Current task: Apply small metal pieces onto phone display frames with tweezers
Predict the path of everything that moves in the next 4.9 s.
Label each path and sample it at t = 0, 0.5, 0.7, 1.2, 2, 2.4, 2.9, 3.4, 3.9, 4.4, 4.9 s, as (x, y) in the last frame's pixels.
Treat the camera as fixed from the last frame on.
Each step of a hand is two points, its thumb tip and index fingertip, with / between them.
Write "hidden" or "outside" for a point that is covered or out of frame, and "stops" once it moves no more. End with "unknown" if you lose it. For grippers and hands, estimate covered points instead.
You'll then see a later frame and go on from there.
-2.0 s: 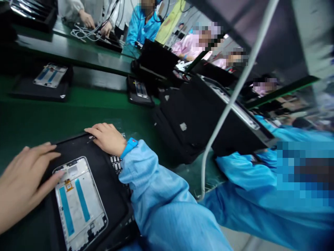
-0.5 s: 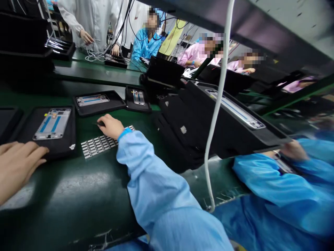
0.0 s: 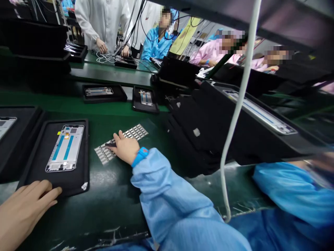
black tweezers: (111, 145) (136, 143) (128, 156) (128, 156) (142, 156) (143, 155) (138, 162) (144, 154) (156, 136) (145, 139) (143, 138)
clear sheet of small metal pieces: (121, 144) (127, 169) (120, 196) (121, 199) (133, 187) (129, 190) (126, 191) (127, 191) (123, 177) (130, 189) (130, 189)
right hand: (108, 145)/(114, 134) (131, 148)/(130, 135) (121, 158)/(119, 144) (124, 156)/(120, 153) (127, 157)/(127, 152) (128, 151)/(129, 157) (128, 158)/(125, 158) (133, 150)/(131, 151) (148, 131)/(146, 135) (135, 137)/(139, 140) (133, 136)/(137, 140)

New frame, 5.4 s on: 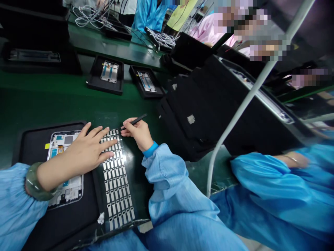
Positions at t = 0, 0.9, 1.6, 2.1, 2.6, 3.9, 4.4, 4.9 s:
black tweezers: (134, 122) (90, 112) (73, 129) (74, 132) (73, 134) (71, 131) (71, 129) (68, 131)
small metal piece: hidden (65, 126) (49, 144) (51, 147) (50, 147) hidden hidden hidden
left hand: (113, 153)/(116, 141) (62, 160)/(65, 139) (52, 171)/(51, 158) (49, 170)/(53, 158) (47, 168)/(58, 155) (49, 168)/(59, 151) (52, 169)/(59, 149) (52, 168)/(58, 151)
right hand: (122, 121)/(125, 122) (72, 112)/(77, 111) (48, 137)/(63, 135) (52, 141)/(61, 138) (49, 144)/(60, 141) (55, 137)/(55, 134) (53, 136)/(56, 134) (52, 138)/(52, 137)

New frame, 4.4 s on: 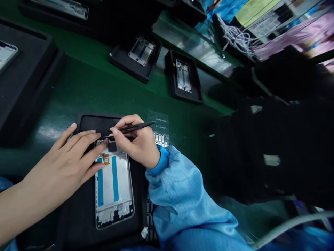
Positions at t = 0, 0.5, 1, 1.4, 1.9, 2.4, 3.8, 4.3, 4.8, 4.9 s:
black tweezers: (132, 128) (128, 130) (125, 130) (126, 129) (119, 128) (149, 113) (142, 66) (151, 55) (193, 137) (189, 139)
black tray with phone frame: (113, 182) (113, 182) (113, 182) (113, 182) (113, 182) (113, 186) (133, 55) (121, 40) stops
black tray with phone frame: (141, 51) (141, 51) (141, 51) (141, 51) (141, 51) (141, 51) (103, 55) (99, 125) (104, 156) (108, 161)
left hand: (102, 163)/(107, 142) (102, 162)/(106, 143) (100, 160)/(105, 141) (100, 160)/(104, 139) (99, 160)/(104, 142) (102, 161)/(103, 143) (83, 101)/(77, 88) (77, 185)/(91, 183) (113, 240)/(110, 221) (136, 230)/(131, 201)
right hand: (112, 131)/(115, 129) (110, 132)/(111, 131) (108, 132)/(108, 129) (109, 131)/(110, 128) (104, 131)/(104, 128) (129, 113)/(124, 114) (143, 72)/(146, 74) (147, 60)/(145, 68) (179, 133)/(177, 132) (174, 133)/(175, 135)

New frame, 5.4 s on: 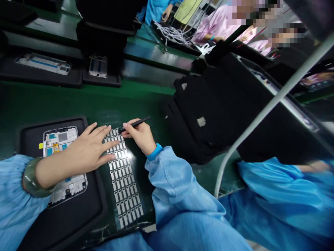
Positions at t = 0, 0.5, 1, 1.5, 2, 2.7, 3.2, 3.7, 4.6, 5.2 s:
black tweezers: (135, 124) (134, 124) (148, 124) (148, 125) (143, 126) (127, 123) (97, 124) (74, 125) (77, 123) (77, 126)
clear sheet of small metal pieces: (124, 176) (123, 176) (120, 170) (122, 172) (121, 171) stops
small metal piece: hidden hidden hidden hidden hidden (96, 126) (64, 139) (52, 145) (57, 143) (57, 143)
left hand: (115, 156)/(118, 142) (114, 145)/(115, 129) (116, 134)/(117, 137) (117, 134)/(117, 139) (113, 134)/(118, 138) (100, 132)/(97, 139) (67, 148)/(70, 149) (60, 177)/(56, 155) (59, 179)/(60, 160) (61, 173)/(65, 150)
right hand: (121, 123)/(127, 126) (121, 123)/(126, 126) (138, 119)/(138, 123) (134, 121)/(135, 125) (131, 122)/(132, 120) (113, 121)/(113, 114) (73, 130)/(78, 121) (52, 133)/(64, 122) (53, 135)/(64, 126) (53, 140)/(63, 132)

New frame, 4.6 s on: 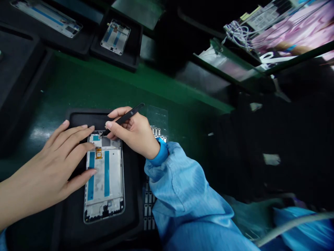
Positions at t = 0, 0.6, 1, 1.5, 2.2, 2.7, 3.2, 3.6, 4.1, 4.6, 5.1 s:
black tweezers: (124, 118) (123, 120) (131, 115) (127, 120) (125, 123) (122, 123) (120, 123) (121, 123) (121, 127) (123, 129) (125, 125)
left hand: (95, 171)/(95, 150) (96, 165)/(102, 141) (96, 164)/(101, 138) stops
right hand: (101, 125)/(108, 116) (99, 130)/(106, 122) (108, 117)/(113, 111) (105, 124)/(109, 117) (106, 126)/(107, 120) (104, 127)/(105, 123) (102, 127)/(102, 122) (102, 127)/(103, 125) (101, 129)/(103, 128) (106, 127)/(106, 129) (106, 127)/(107, 127)

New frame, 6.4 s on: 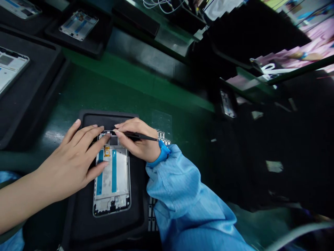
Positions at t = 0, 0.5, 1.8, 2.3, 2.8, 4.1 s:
black tweezers: (136, 135) (130, 135) (164, 76) (201, 129) (184, 133) (179, 130)
black tray with phone frame: (112, 172) (112, 172) (126, 56) (141, 49) stops
black tray with phone frame: (79, 24) (79, 24) (63, 9) (67, 12) (93, 113) (101, 170)
left hand: (106, 160)/(109, 136) (106, 161)/(108, 136) (82, 43)/(81, 35) (84, 32)/(74, 26) (88, 171)/(102, 173) (153, 168)/(156, 156)
right hand: (116, 133)/(118, 132) (114, 131)/(112, 133) (161, 77)/(159, 82) (202, 121)/(184, 126) (173, 127)/(174, 130) (168, 124)/(170, 128)

